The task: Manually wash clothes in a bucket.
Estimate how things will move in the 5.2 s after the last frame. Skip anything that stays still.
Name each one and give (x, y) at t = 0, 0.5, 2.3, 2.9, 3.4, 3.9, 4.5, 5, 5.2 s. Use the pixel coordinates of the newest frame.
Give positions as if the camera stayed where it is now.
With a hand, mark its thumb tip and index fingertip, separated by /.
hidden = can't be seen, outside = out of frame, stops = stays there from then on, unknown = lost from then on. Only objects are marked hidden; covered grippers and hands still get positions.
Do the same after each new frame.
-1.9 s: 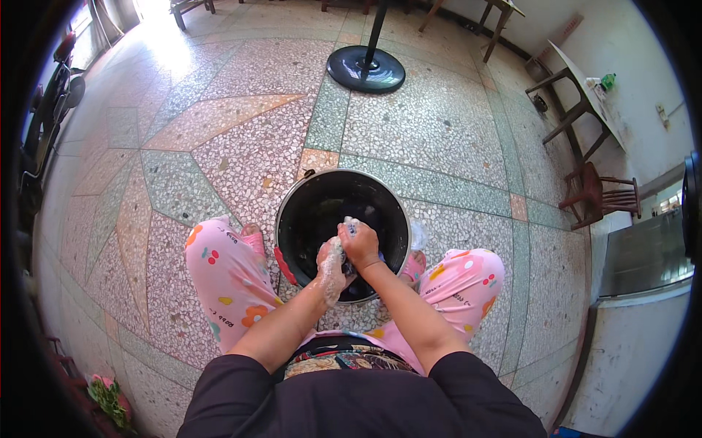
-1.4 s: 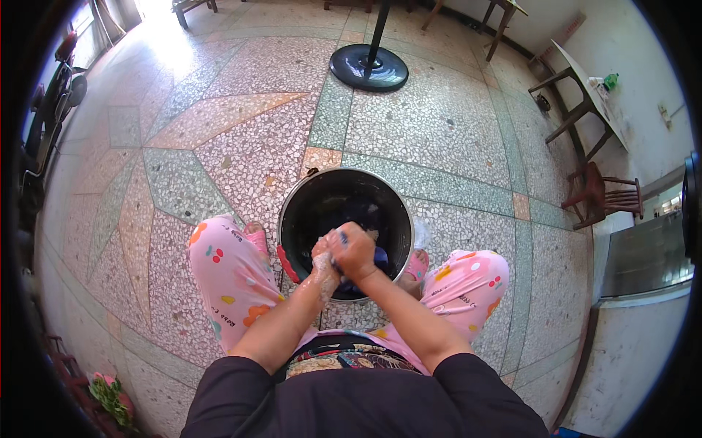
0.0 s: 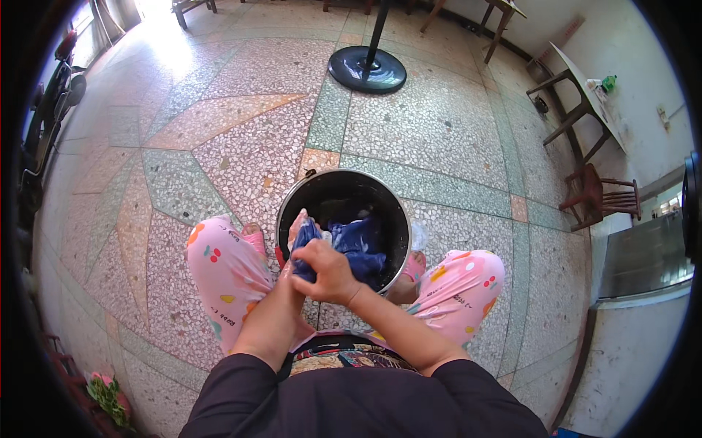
dark blue garment: (342, 245) (362, 244) (367, 254) stops
clump of green leaves: hidden hidden (341, 220) (357, 203) (334, 217) (315, 225) (325, 241) (100, 245) (71, 272)
left hand: (309, 226)/(316, 216) (322, 238)/(327, 236) (331, 275)/(334, 265) (339, 224)/(340, 221) (332, 206)/(340, 201) (313, 214)/(323, 213) (321, 231)/(332, 231) (93, 244)/(96, 233) (66, 268)/(66, 260)
right hand: (310, 263)/(315, 251) (331, 248)/(336, 250) (362, 230)/(362, 216) (367, 205)/(367, 206) (379, 198)/(373, 195) (380, 200)/(377, 193) (372, 269)/(365, 255) (466, 228)/(465, 230) (461, 204)/(461, 217)

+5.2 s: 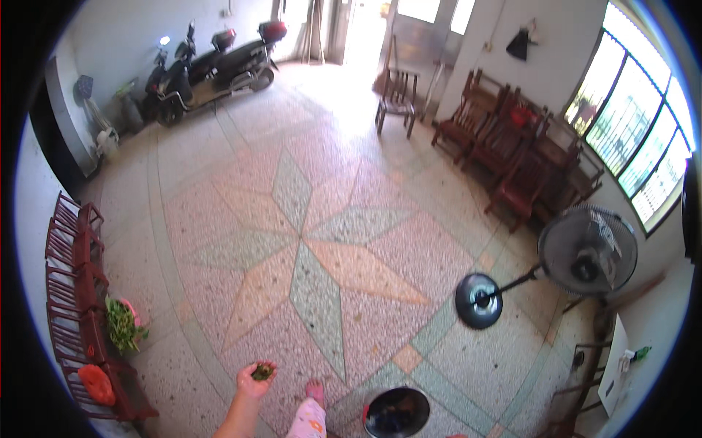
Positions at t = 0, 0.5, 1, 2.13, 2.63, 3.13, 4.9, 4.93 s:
clump of green leaves: (262, 372) (220, 302) (227, 213) (299, 83) (306, 71) (335, 45) (439, 75) (439, 75)
left hand: (254, 364)/(259, 363) (210, 296)/(215, 293) (218, 211)/(222, 208) (296, 81)/(299, 79) (303, 70)/(305, 69) (333, 44)/(335, 43) (370, 40)/(370, 42) (366, 42)/(366, 44)
right hand: (448, 434)/(444, 437) (420, 361)/(419, 360) (400, 255)/(402, 259) (399, 145)/(400, 148) (379, 86)/(380, 88) (388, 74)/(388, 77) (400, 54)/(396, 54) (401, 55)/(398, 54)

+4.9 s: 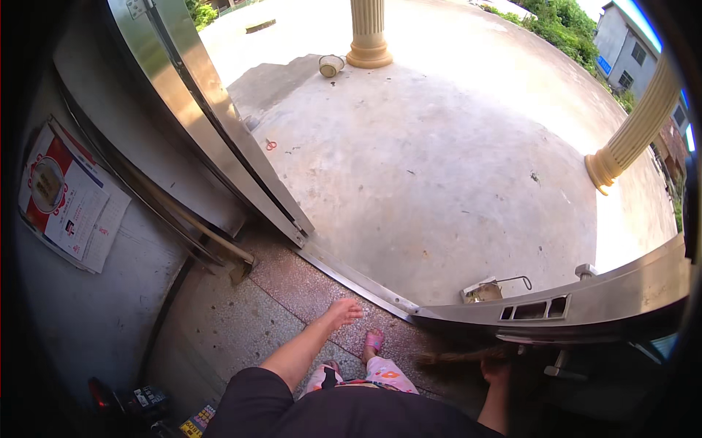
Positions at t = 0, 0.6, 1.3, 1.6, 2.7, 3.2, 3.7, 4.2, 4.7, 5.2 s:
straw broom: (463, 355) (444, 380) (353, 354) (353, 343) (368, 394) (436, 369) (430, 361) (441, 363) (451, 363) (461, 364)
left hand: (353, 301)/(355, 300) (300, 322)/(301, 322) (258, 279)/(261, 279) (270, 285)/(274, 286) (280, 274)/(283, 274) (293, 270)/(295, 270) (303, 266)/(304, 266) (281, 251)/(283, 253) (275, 254)/(277, 257) (296, 239)/(298, 242)
right hand: (505, 352)/(495, 351) (453, 380)/(443, 381) (330, 375)/(332, 377) (317, 391)/(328, 387) (354, 417)/(355, 420) (483, 394)/(479, 390) (439, 372)/(438, 373) (389, 327)/(392, 325) (361, 337)/(367, 337) (311, 392)/(318, 392)

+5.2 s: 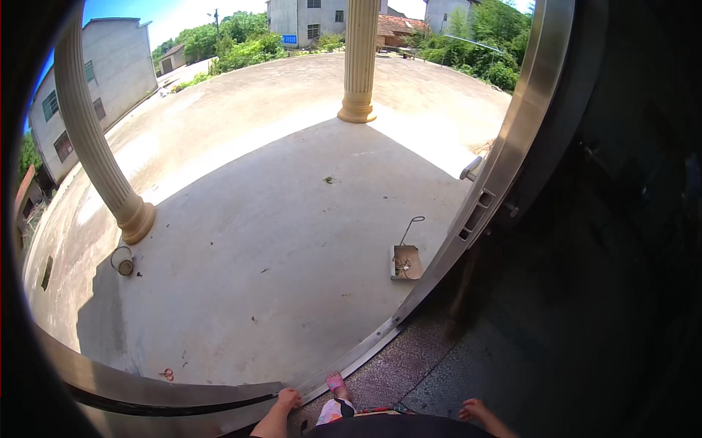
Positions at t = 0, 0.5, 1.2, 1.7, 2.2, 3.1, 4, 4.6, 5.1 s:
left hand: (299, 394)/(302, 394) (400, 382)/(398, 383) (525, 350)/(522, 352) (569, 335)/(567, 337) (581, 316)/(578, 319) (619, 302)/(618, 303) (641, 279)/(640, 281) (640, 271)/(640, 272) (640, 256)/(638, 256)
right hand: (464, 408)/(463, 403) outside outside (558, 434)/(556, 433) (602, 380)/(601, 380) (629, 356)/(627, 357) (647, 321)/(645, 322) (655, 288)/(654, 289) (652, 268)/(651, 268)

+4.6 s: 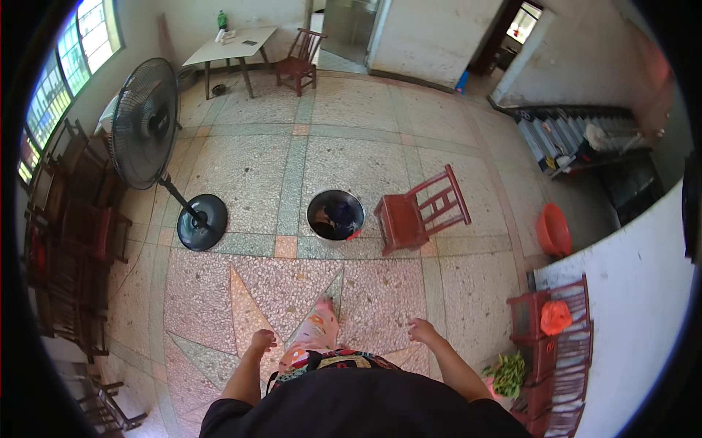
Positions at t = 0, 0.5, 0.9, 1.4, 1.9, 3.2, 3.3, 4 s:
dark blue garment: (342, 214) (342, 214) (342, 214) (342, 214) hidden (333, 233) stops
left hand: (273, 335)/(276, 336) (295, 245)/(293, 243) (296, 200)/(295, 202) (308, 231)/(305, 230) (318, 215)/(314, 212) (324, 230)/(320, 229) (333, 239)/(334, 233) (333, 234)/(329, 229)
right hand: (408, 332)/(408, 325) (386, 246)/(381, 243) (364, 199)/(359, 203) (348, 214)/(335, 217) (343, 229)/(338, 231) (348, 233)/(344, 234) (330, 232)/(326, 230) (342, 232)/(339, 232)

